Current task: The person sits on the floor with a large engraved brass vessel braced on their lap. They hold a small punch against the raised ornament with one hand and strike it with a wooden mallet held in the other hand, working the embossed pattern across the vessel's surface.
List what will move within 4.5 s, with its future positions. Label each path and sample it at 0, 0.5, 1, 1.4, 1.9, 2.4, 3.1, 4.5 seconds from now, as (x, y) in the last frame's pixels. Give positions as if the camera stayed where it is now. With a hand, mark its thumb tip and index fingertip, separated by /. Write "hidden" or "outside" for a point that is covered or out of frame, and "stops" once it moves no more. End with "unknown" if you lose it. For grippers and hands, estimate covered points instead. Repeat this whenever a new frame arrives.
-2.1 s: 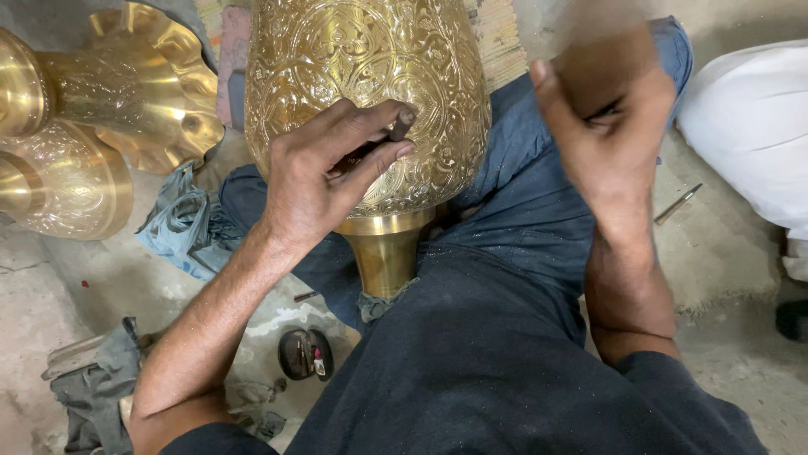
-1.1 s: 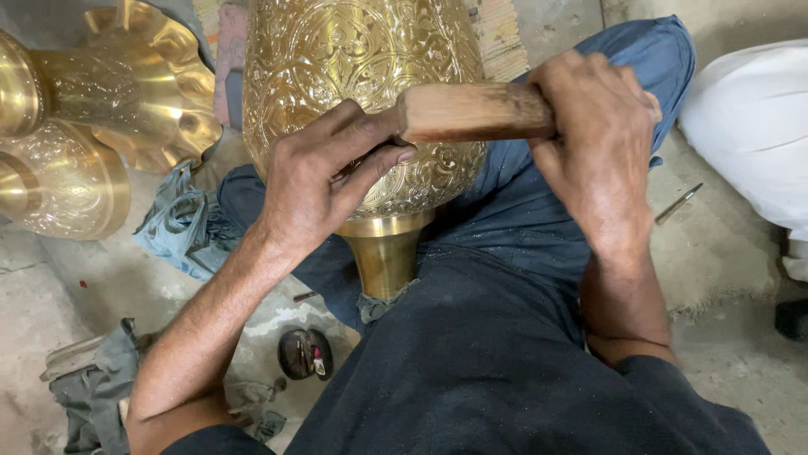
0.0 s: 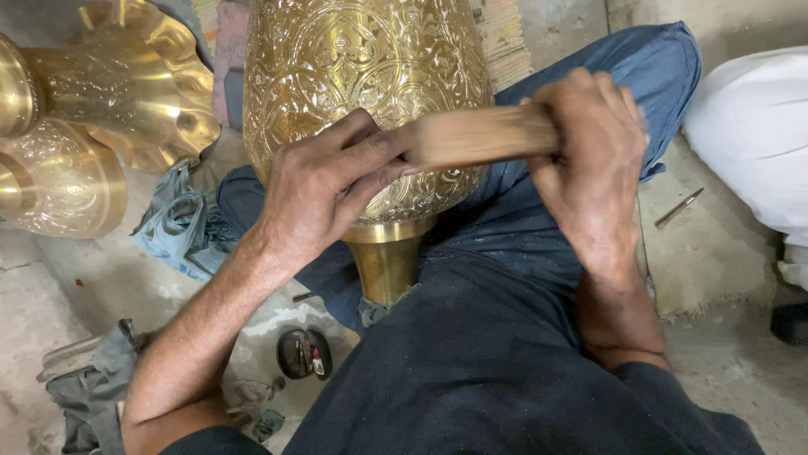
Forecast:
wooden mallet: (492, 135) (546, 121) (418, 145) (513, 48) (483, 69) (520, 65) (531, 52) (491, 102)
small metal punch: (426, 155) (437, 169) (255, 184) (376, 166) (406, 132) (410, 136) (410, 131) hidden
left hand: (411, 171)/(417, 134) (416, 194)/(429, 157) (271, 185)/(249, 166) (388, 169)/(363, 149) (419, 160)/(404, 124) (417, 165)/(402, 126) (417, 167)/(402, 124) (421, 164)/(408, 122)
right hand: (538, 122)/(539, 101) (533, 142)/(553, 98) (414, 208)/(469, 107) (488, 111)/(544, 58) (527, 99)/(510, 23) (528, 84)/(551, 42) (532, 84)/(561, 51) (557, 85)/(550, 67)

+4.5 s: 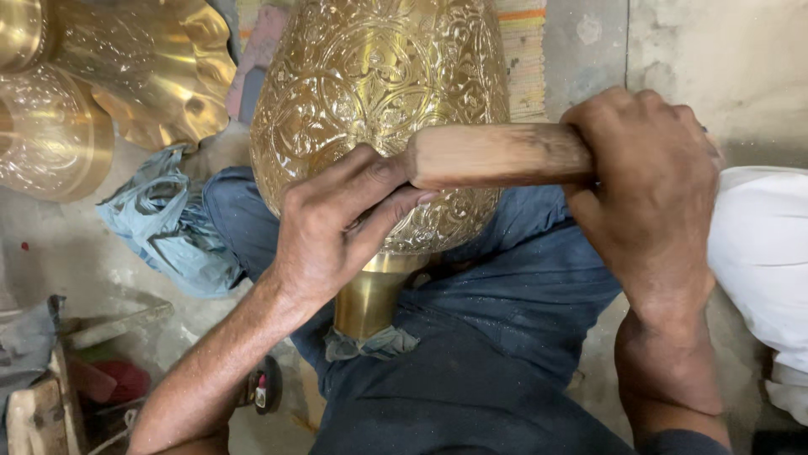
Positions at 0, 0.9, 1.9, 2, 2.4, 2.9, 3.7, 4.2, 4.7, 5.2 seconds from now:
wooden mallet: (508, 155) (493, 105) (527, 87) (487, 155) (505, 106) (536, 88) (495, 160) (497, 166) (504, 166) (532, 137)
left hand: (425, 199)/(422, 155) (409, 201)/(383, 172) (399, 208)/(375, 189) (398, 204)/(373, 191) (408, 203)/(385, 181) (412, 204)/(392, 181) (407, 211)/(389, 186) stops
right hand: (575, 154)/(573, 133) (542, 107)/(549, 76) (541, 116)/(570, 74) (559, 100)/(566, 82) (537, 143)/(569, 92) (535, 138)/(581, 93) (584, 113)/(577, 109) (580, 131)/(584, 113) (583, 132)/(580, 113) (580, 135)/(589, 114)

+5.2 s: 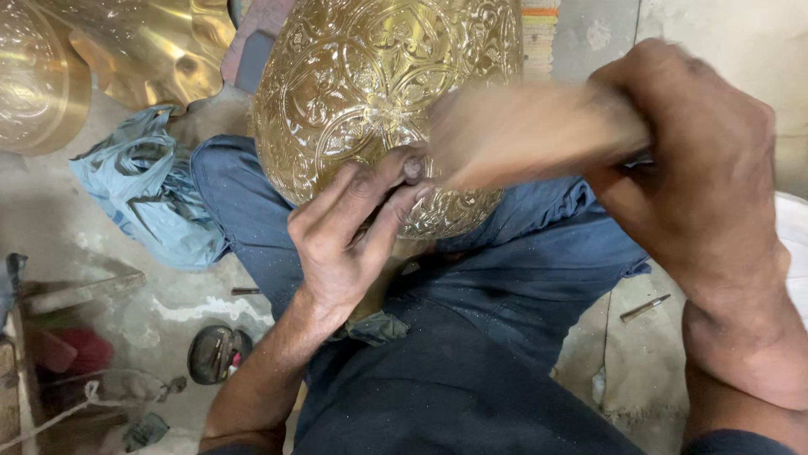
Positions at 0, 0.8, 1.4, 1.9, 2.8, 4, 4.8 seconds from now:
wooden mallet: (543, 130) (521, 142) (559, 120) (546, 149) (514, 145) (492, 171) (523, 159)
small metal punch: (412, 168) (417, 174) (420, 177) (412, 180) hidden hidden (400, 185)
left hand: (405, 191)/(396, 163) (420, 192)/(405, 155) (418, 194)/(405, 162) (405, 195)/(393, 162) (394, 206)/(373, 174) (392, 209)/(378, 183) (392, 207)/(382, 177)
right hand: (589, 133)/(603, 112) (597, 126)/(615, 105) (575, 134)/(611, 96) (604, 137)/(615, 118) (581, 130)/(598, 114) (584, 128)/(591, 119) (585, 136)/(598, 123)

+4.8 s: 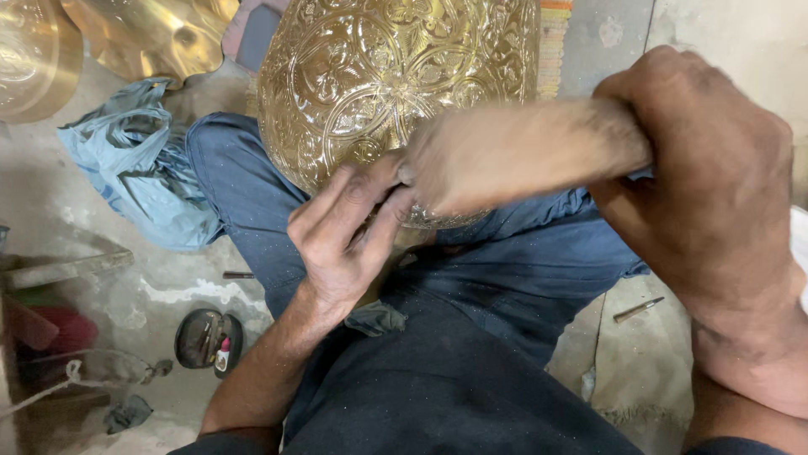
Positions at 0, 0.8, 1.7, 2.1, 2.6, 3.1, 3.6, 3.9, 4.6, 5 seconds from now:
wooden mallet: (533, 152) (510, 176) (519, 162) (518, 186) (515, 328) stops
small metal punch: (404, 173) hidden hidden (418, 187) (305, 204) (296, 221) (311, 217) (316, 210) (328, 212) (337, 214)
left hand: (395, 196)/(387, 164) (401, 194)/(395, 164) (412, 193)/(405, 165) (414, 196)/(407, 170) (328, 204)/(289, 180) (316, 219)/(283, 210) (327, 212)/(294, 191) (335, 211)/(306, 186) (348, 212)/(320, 190) (361, 219)/(331, 197)
right hand: (597, 132)/(612, 118) (608, 141)/(610, 123) (617, 134)/(616, 133) (580, 156)/(582, 143) (490, 429)/(480, 372) outside/(404, 433) outside/(413, 427) (393, 430)/(422, 401) (412, 383)/(462, 386) (567, 364)/(570, 372)

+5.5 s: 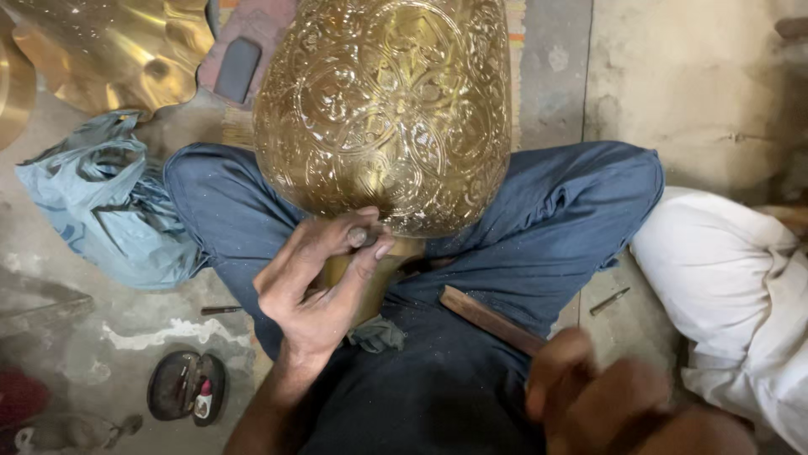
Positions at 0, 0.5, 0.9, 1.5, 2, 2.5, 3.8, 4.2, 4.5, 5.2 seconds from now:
wooden mallet: (499, 325) (476, 314) (546, 193) (437, 128) (445, 137) (452, 140) (442, 148) (440, 137) (459, 152) (450, 149)
small metal punch: (360, 236) (374, 183) (380, 174) hidden hidden hidden hidden hidden hidden hidden
left hand: (381, 237)/(357, 216) (397, 197)/(370, 170) (403, 187)/(378, 161) (394, 195)/(367, 180) (393, 194)/(367, 185) (392, 196)/(363, 185) (392, 198)/(368, 192) (389, 203)/(367, 191) (395, 201)/(371, 192) (394, 200)/(366, 187)
right hand: (580, 359)/(580, 329) (474, 326)/(489, 301) (534, 224)/(562, 169) (507, 86)/(487, 49) (527, 103)/(504, 50) (549, 105)/(514, 56) (521, 111)/(493, 53) (557, 130)/(529, 72) (562, 111)/(531, 71) (543, 95)/(506, 66)

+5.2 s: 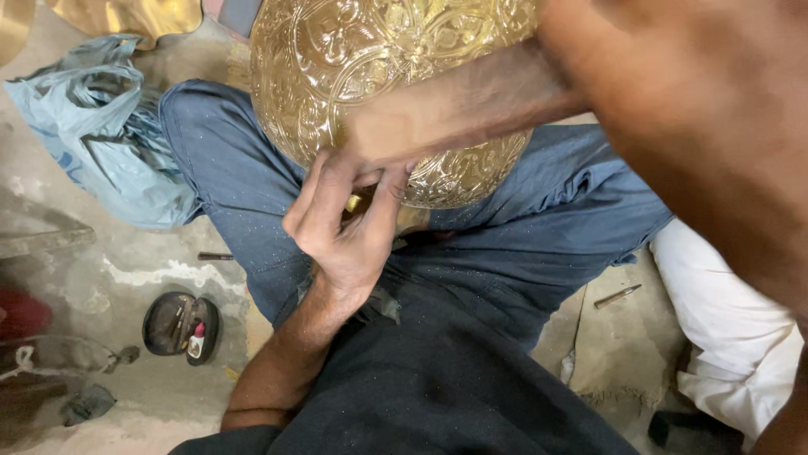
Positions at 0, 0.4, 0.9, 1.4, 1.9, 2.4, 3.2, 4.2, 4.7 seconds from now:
wooden mallet: (465, 106) (459, 83) (470, 119) (452, 84) (452, 125) (445, 135) (450, 125) (453, 143) (457, 126)
left hand: (402, 162)/(372, 145) (399, 172)/(369, 153) (401, 174)/(373, 158) (397, 169)/(369, 157) (399, 179)/(364, 166) (393, 180)/(368, 170) (389, 174)/(363, 166) (389, 181)/(358, 166) (384, 167)/(358, 150)
right hand: (584, 51)/(545, 10) (570, 95)/(545, 4) (594, 87)/(573, 39) (557, 94)/outside (566, 101)/(566, 50) (579, 99)/(539, 25) (587, 80)/(558, 27) (575, 102)/(567, 53) (580, 83)/(569, 33)

